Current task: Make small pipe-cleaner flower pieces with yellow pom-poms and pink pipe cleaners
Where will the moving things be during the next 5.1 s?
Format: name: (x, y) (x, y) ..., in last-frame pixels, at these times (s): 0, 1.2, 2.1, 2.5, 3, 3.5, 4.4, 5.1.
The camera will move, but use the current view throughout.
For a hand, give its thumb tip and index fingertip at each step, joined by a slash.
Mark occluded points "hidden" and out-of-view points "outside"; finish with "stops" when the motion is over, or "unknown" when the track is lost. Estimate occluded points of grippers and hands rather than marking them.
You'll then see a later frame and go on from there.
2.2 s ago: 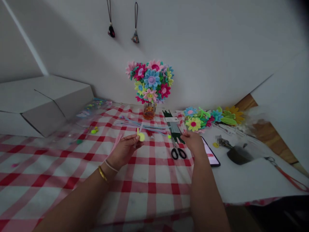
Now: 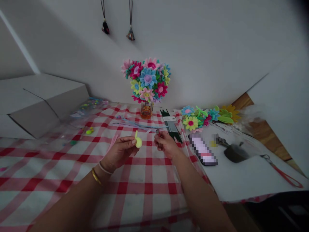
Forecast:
yellow pipe-cleaner coil: (139, 142) (142, 147) stops
left hand: (136, 142)/(138, 141) (140, 146)/(140, 146) stops
right hand: (156, 135)/(158, 136) (160, 132)/(156, 138) (159, 133)/(155, 139) (158, 134)/(155, 140) (159, 134)/(155, 139) (158, 134)/(155, 140) (158, 134)/(155, 140) (156, 135)/(154, 143)

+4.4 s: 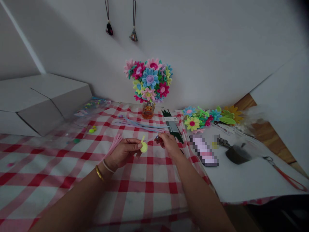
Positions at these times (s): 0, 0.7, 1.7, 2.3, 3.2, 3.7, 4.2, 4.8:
translucent glue stick: (151, 139) (149, 137) hidden (168, 138) (166, 138) (169, 138) (164, 141) (164, 143)
red lighter: (158, 139) (157, 139) (156, 150) stops
right hand: (160, 133)/(156, 139) (157, 134)/(155, 143) (161, 133)/(161, 132) (157, 140)/(155, 139) (156, 140)/(155, 140) (159, 140)/(157, 139) (155, 143)/(153, 144) (155, 143)/(154, 143)

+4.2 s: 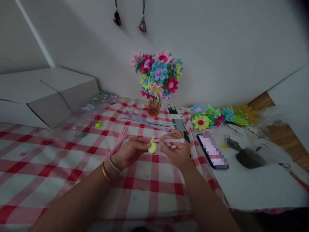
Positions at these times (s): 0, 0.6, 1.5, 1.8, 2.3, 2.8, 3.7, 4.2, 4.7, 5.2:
translucent glue stick: (172, 140) (173, 142) (179, 138) (177, 142) (182, 139) (179, 134) (168, 157) stops
left hand: (152, 146)/(153, 147) (152, 146)/(152, 146) (151, 148)/(153, 147) (151, 148)/(152, 147) (152, 148)/(152, 147) (151, 148)/(152, 147) (150, 146)/(150, 144) (150, 149)/(152, 146) (152, 148)/(152, 147) (150, 142)/(151, 140)
right hand: (162, 141)/(160, 142) (163, 142)/(161, 142) (167, 139)/(166, 138) (165, 142)/(164, 142) (168, 139)/(166, 139) (172, 134)/(169, 131) (170, 151)/(164, 152) (170, 136)/(166, 128) (173, 143)/(164, 130) (162, 150)/(161, 130)

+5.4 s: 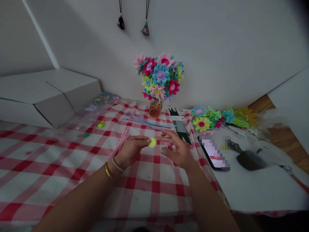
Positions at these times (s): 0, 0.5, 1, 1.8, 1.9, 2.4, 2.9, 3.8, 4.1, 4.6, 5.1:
left hand: (152, 141)/(153, 140) (152, 140)/(153, 139) (151, 141)/(154, 139) (152, 143)/(154, 141) (153, 143)/(154, 142) (153, 143)/(154, 142) (154, 142)/(155, 142) (154, 142)/(155, 140) (149, 135)/(153, 137) (144, 133)/(145, 128) (143, 132)/(146, 130)
right hand: (162, 151)/(162, 131) (156, 146)/(163, 127) (157, 143)/(161, 129) (158, 147)/(158, 132) (157, 147)/(157, 133) (157, 147)/(157, 132) (158, 147)/(156, 133) (158, 146)/(157, 133) (158, 145)/(158, 132) (161, 142)/(162, 129) (162, 142)/(163, 129)

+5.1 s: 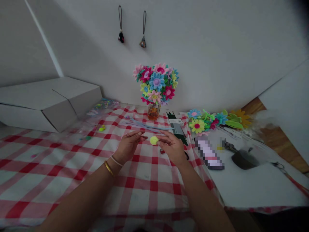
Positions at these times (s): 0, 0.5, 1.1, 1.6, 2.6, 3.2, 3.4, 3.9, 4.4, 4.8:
yellow pipe-cleaner coil: (154, 140) (152, 143) (150, 144) (150, 148) (152, 144) (152, 145) (153, 145) (153, 141) (153, 142) (151, 142)
left hand: (142, 134)/(144, 132) (149, 142)/(151, 140) (149, 142)/(150, 141) (150, 145)/(152, 145) (151, 143)/(154, 143) (152, 144)/(154, 145) (152, 143)/(153, 143) (152, 142)/(153, 144) (153, 142)/(154, 144) (150, 141)/(151, 142)
right hand: (159, 142)/(160, 131) (156, 145)/(156, 133) (155, 146)/(154, 135) (154, 149)/(152, 136) (156, 145)/(155, 145) (155, 145)/(155, 145) (155, 145)/(156, 145) (156, 142)/(158, 143) (155, 143)/(157, 145) (165, 137)/(165, 139)

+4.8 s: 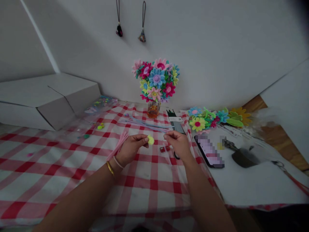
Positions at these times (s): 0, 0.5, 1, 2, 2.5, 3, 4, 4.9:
yellow pipe-cleaner coil: (151, 140) (152, 143) (155, 155) (153, 151) (151, 150) (146, 146) (147, 151) (147, 149)
translucent glue stick: (168, 153) (170, 158) (161, 148) (160, 144) (160, 137) (156, 134) (158, 142) (158, 142)
red lighter: (165, 149) (165, 149) (165, 149) (165, 149) (164, 149) (168, 136) (171, 137) (171, 138)
left hand: (149, 139)/(151, 141) (152, 140)/(153, 143) (154, 151)/(155, 152) (153, 148)/(155, 150) (151, 147)/(151, 150) (145, 144)/(148, 145) (147, 147)/(148, 150) (147, 147)/(148, 148)
right hand: (166, 136)/(165, 137) (162, 148)/(166, 149) (157, 148)/(155, 146) (163, 146)/(165, 150) (163, 147)/(161, 142) (165, 135)/(165, 134) (173, 129)/(170, 134) (173, 132)/(172, 134)

